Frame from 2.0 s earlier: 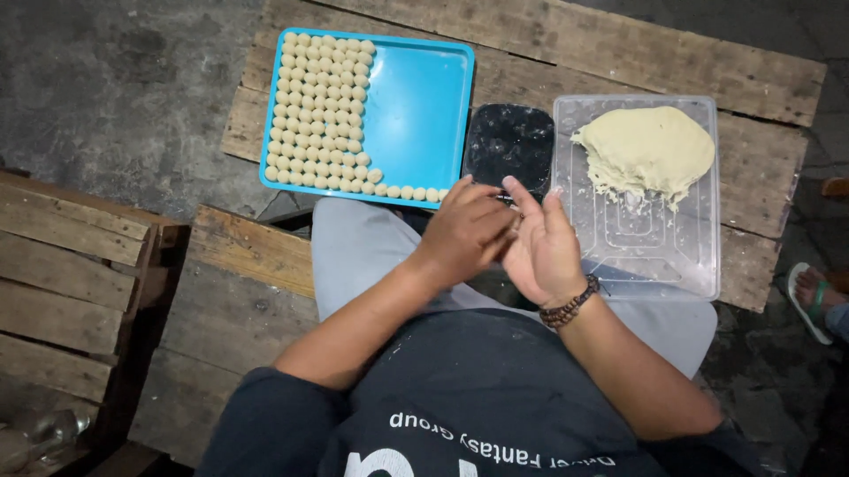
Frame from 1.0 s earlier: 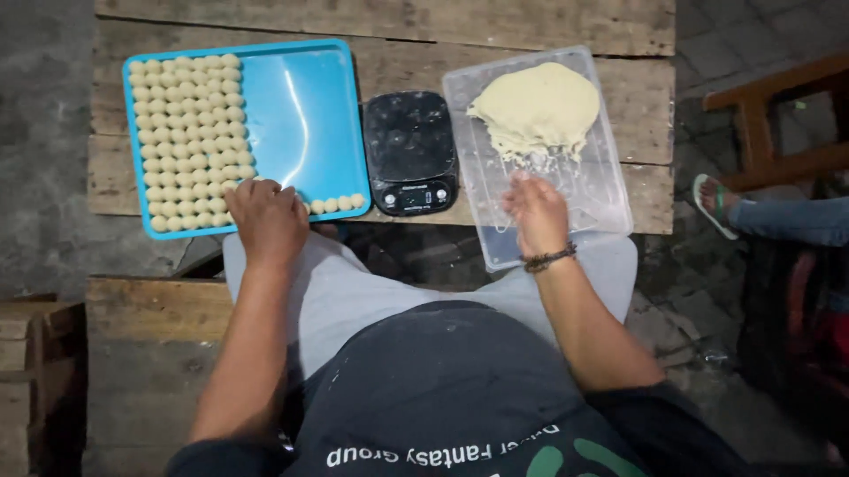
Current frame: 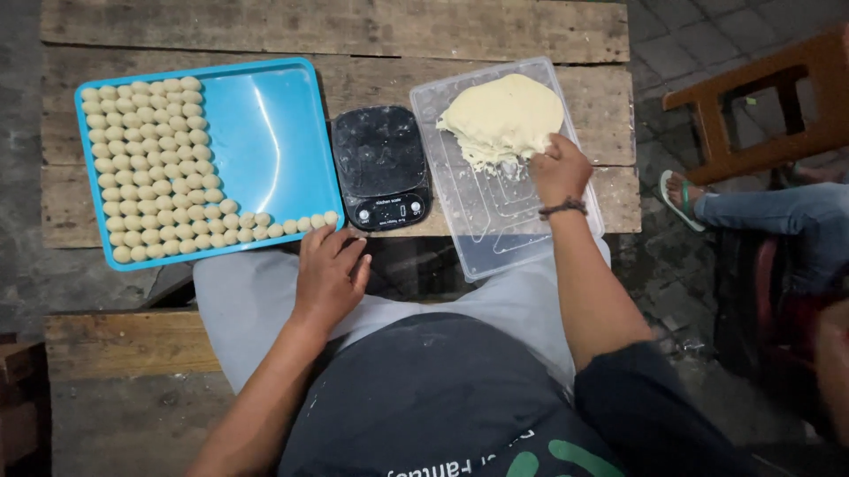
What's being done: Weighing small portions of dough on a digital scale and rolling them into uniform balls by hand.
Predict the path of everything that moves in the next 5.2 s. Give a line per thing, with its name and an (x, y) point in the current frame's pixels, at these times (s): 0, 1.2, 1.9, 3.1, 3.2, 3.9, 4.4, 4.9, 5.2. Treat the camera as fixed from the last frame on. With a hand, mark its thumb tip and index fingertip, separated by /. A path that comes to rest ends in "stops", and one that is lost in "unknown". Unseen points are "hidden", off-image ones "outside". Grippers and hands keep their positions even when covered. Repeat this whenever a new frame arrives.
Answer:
small dough ball: hidden (487, 179) (390, 156) stops
left hand: (369, 255)/(365, 241) (400, 270)/(399, 257) (391, 275)/(391, 263) stops
right hand: (540, 156)/(551, 138) (485, 180)/(499, 158) (392, 162)/(391, 150) (534, 154)/(542, 145) (536, 159)/(543, 152) (409, 160)/(404, 144) (400, 157)/(393, 152) (444, 156)/(445, 148) (451, 150)/(444, 138)

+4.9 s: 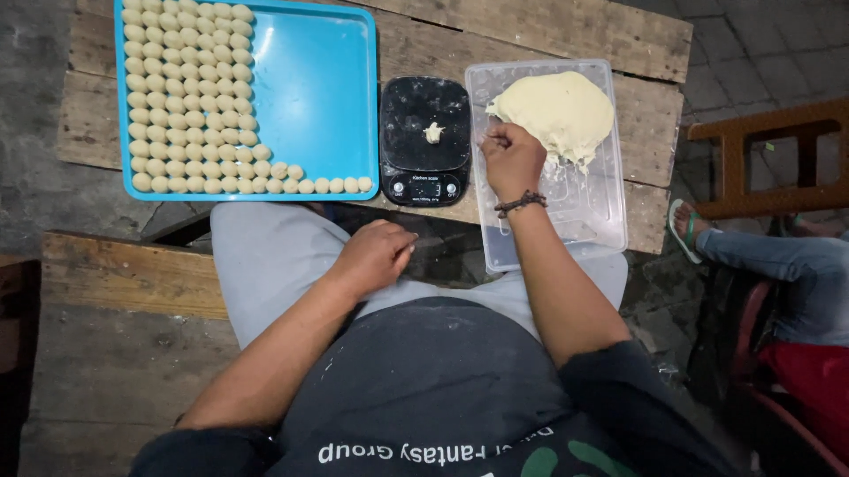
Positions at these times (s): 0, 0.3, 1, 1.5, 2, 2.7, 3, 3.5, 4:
small dough ball: (434, 133) (434, 133) (427, 137) (405, 159) hidden hidden hidden hidden hidden
left hand: (411, 250)/(415, 242) (411, 250)/(415, 242) (409, 252)/(409, 247) (372, 167)/(380, 151) (374, 143)/(390, 127) (479, 280)/(480, 155) (503, 316)/(521, 196) (534, 344)/(558, 229) (500, 267)/(489, 139)
right hand: (485, 144)/(487, 136) (494, 139)/(489, 126) (428, 138)/(422, 120) (401, 173)/(410, 148) (407, 218)/(388, 196) (441, 232)/(438, 168) (476, 305)/(425, 198) (578, 193)/(487, 120) (464, 211)/(464, 247)

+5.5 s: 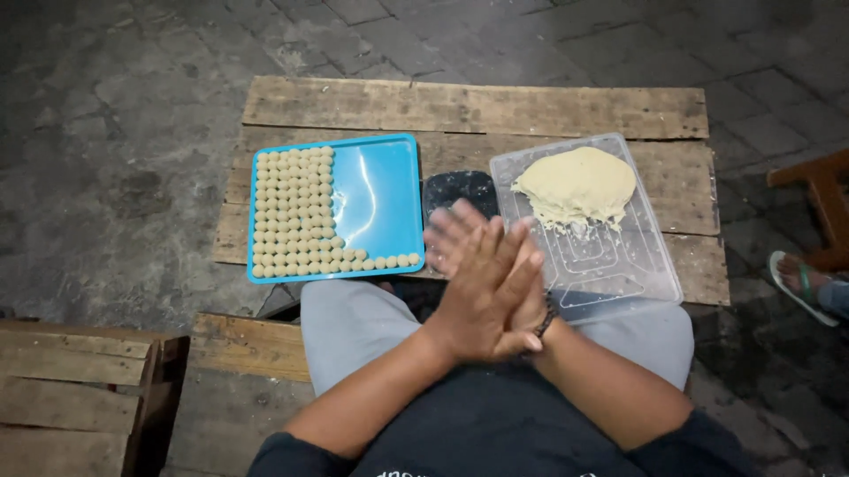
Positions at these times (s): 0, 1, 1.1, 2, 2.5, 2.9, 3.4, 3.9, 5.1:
small dough ball: hidden hidden hidden hidden hidden hidden (483, 257) (373, 241) hidden
left hand: (549, 349)/(546, 256) (535, 330)/(526, 241) (499, 289)/(479, 202) (519, 304)/(504, 218) (542, 325)/(532, 243) (541, 316)/(525, 231) (494, 269)/(485, 251) (382, 239)/(380, 229) (394, 260)/(382, 241)
right hand: (524, 216)/(460, 199) (537, 228)/(461, 201) (509, 249)/(445, 231) (514, 216)/(437, 223) (505, 312)/(478, 236) (463, 279)/(439, 230) (504, 228)/(469, 218) (493, 232)/(463, 233) (576, 214)/(589, 203)

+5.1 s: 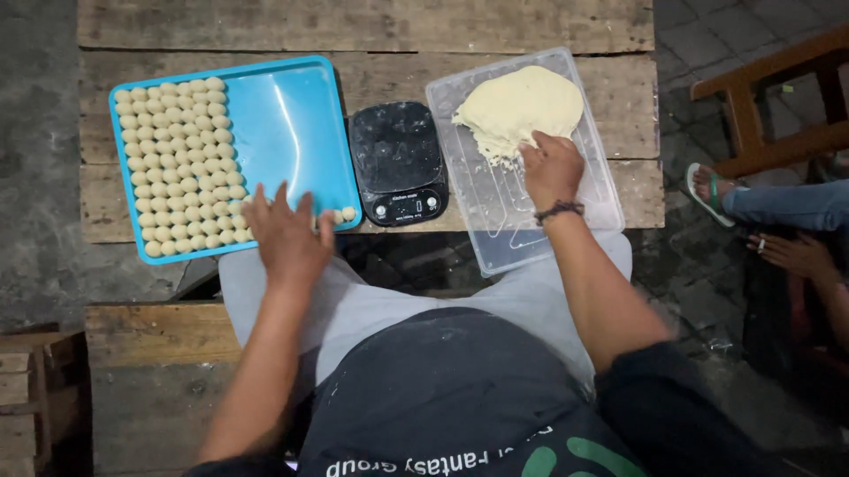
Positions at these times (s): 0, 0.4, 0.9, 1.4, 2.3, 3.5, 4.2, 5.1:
small dough piece: hidden hidden hidden hidden (534, 159) (401, 159) stops
left hand: (326, 218)/(309, 197) (399, 249)/(391, 231) (407, 255)/(403, 239) stops
right hand: (521, 147)/(534, 134) (509, 142)/(520, 133) (529, 136)/(534, 134) (527, 140)/(526, 135) (537, 150)/(541, 144) (415, 165)/(409, 158) (421, 163)/(414, 153) (531, 179)/(531, 168)

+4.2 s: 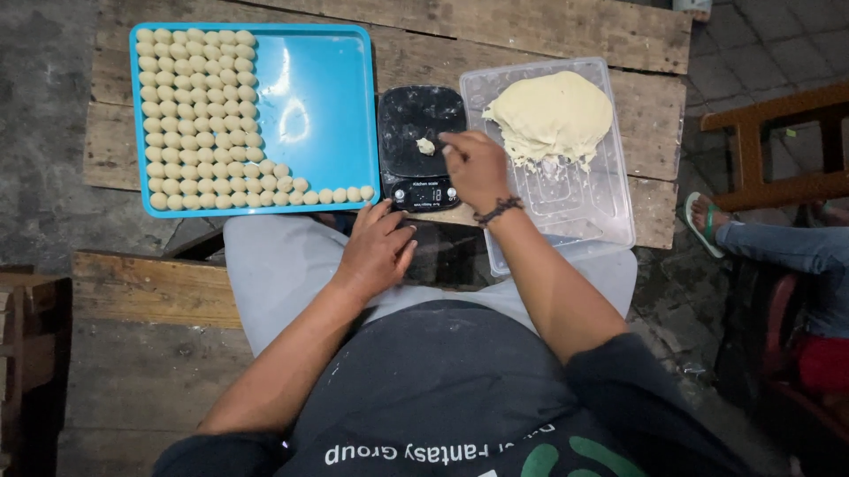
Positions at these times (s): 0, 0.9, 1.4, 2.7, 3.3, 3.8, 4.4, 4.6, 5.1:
right hand: (445, 152)/(440, 141) (547, 184)/(549, 172) (553, 160)/(561, 150) (429, 148)/(436, 136) (458, 138)/(458, 129) (449, 134)/(443, 124) (427, 142)/(422, 131) (424, 143)/(416, 129) (494, 127)/(499, 115)

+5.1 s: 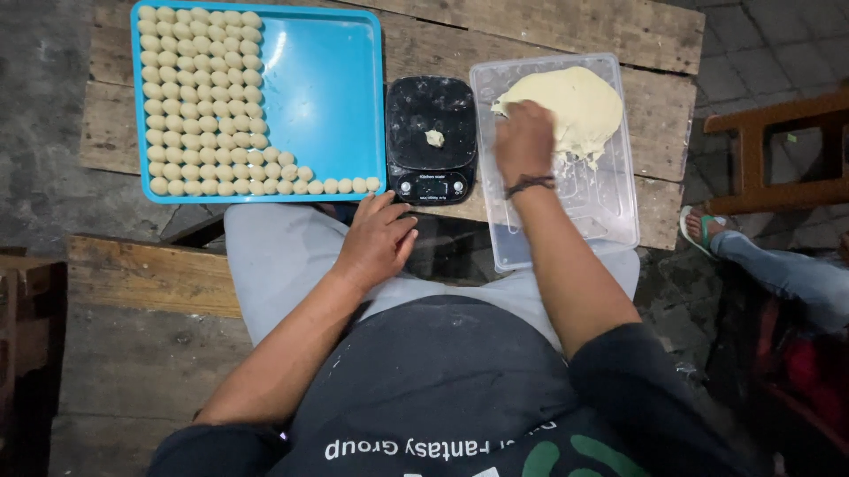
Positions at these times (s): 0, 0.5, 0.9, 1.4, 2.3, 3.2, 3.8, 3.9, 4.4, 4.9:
left hand: (416, 233)/(416, 222) (416, 233)/(417, 223) (418, 233)/(418, 223) (415, 233)/(415, 222) (375, 158)/(383, 154) (517, 313)/(527, 202) (498, 262)/(483, 133) (539, 326)/(544, 205) (508, 263)/(507, 145) (549, 321)/(556, 206)
right hand: (501, 120)/(506, 109) (549, 150)/(554, 144) (553, 155)/(551, 153) (426, 146)/(429, 128) (404, 239)/(382, 216) (534, 179)/(461, 125) (516, 256)/(473, 159) (561, 177)/(476, 120) (564, 172)/(481, 119) (564, 166)/(475, 114)

